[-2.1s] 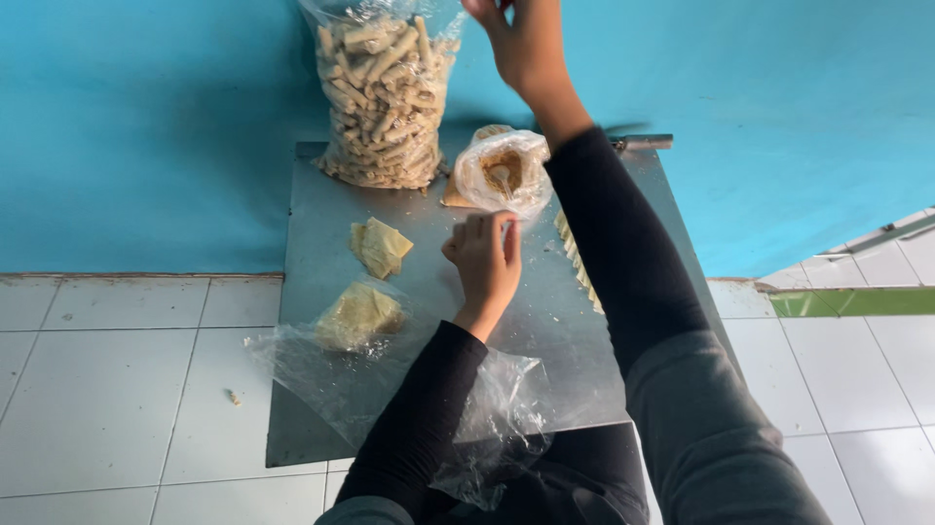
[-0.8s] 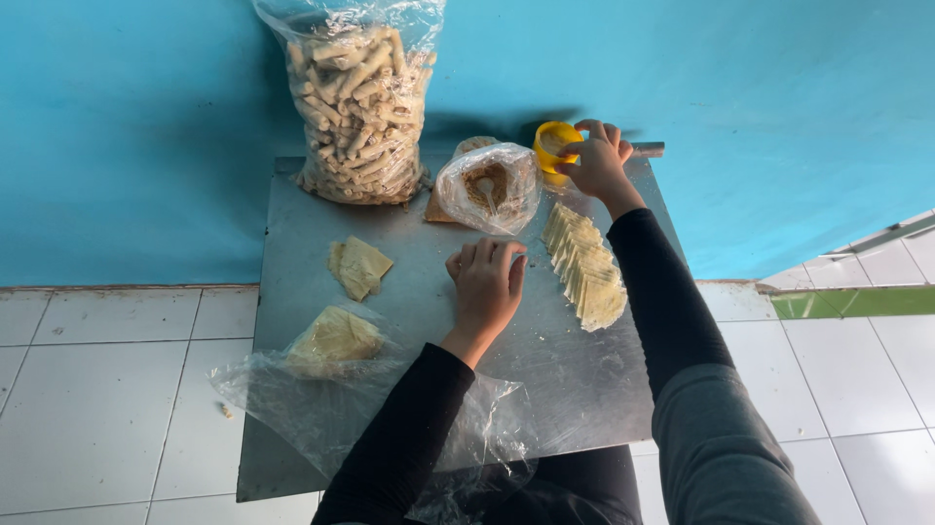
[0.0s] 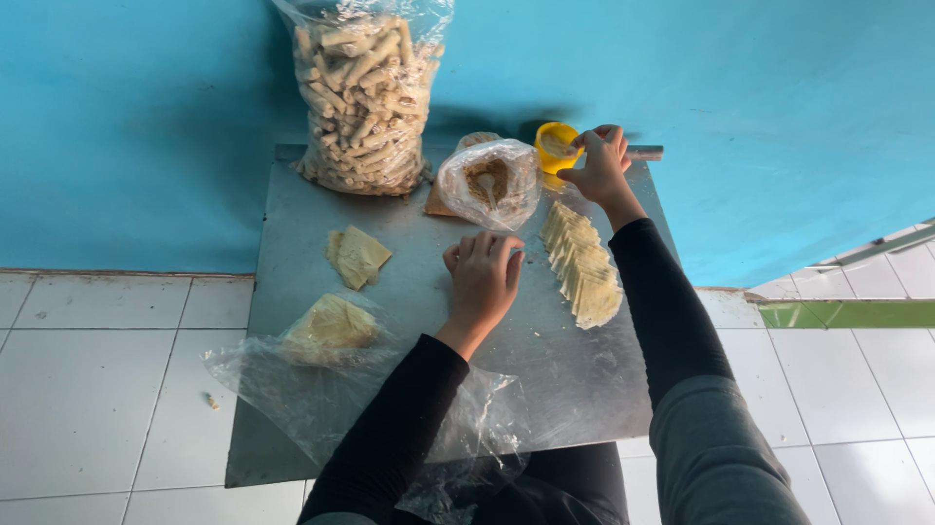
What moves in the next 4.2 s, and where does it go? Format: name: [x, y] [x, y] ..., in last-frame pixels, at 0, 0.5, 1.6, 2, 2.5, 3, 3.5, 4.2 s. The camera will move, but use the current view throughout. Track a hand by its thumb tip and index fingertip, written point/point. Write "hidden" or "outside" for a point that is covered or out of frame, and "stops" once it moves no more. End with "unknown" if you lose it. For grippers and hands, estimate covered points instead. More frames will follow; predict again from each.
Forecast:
left hand: [520, 255]/[519, 246] [563, 302]/[529, 239] [580, 316]/[533, 252] [580, 324]/[534, 260] [588, 321]/[541, 261] [594, 321]/[549, 260] [598, 321]/[553, 262] [594, 321]/[546, 259]
right hand: [557, 175]/[571, 145] [626, 279]/[583, 253] [609, 296]/[563, 297] [602, 281]/[559, 294] [601, 232]/[565, 214] [537, 180]/[541, 164] [539, 178]/[554, 163] [608, 276]/[565, 264]

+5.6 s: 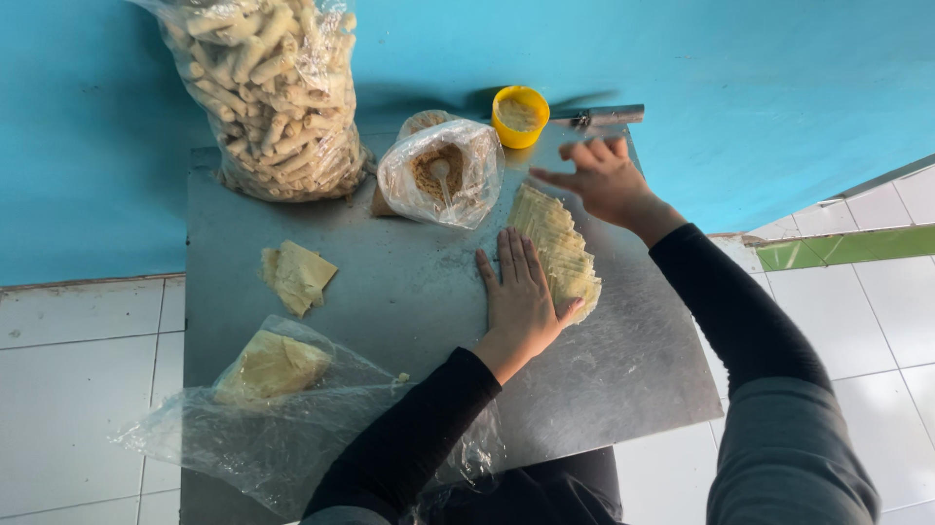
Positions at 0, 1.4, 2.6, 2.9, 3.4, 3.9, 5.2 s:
small pile of pale yellow pastry wrappers: [298, 276] [298, 276] [298, 276] [298, 276] [298, 276] [298, 276] [316, 246]
left hand: [579, 299]/[523, 238] [586, 295]/[531, 232] [581, 296]/[526, 234] [583, 294]/[528, 232] [582, 292]/[528, 230] [571, 298]/[522, 222] [320, 228]/[319, 218]
right hand: [579, 173]/[532, 169] [558, 173]/[540, 152] [571, 191]/[523, 195] [578, 178]/[524, 170] [583, 202]/[532, 180] [627, 248]/[595, 235] [553, 268]/[544, 239]

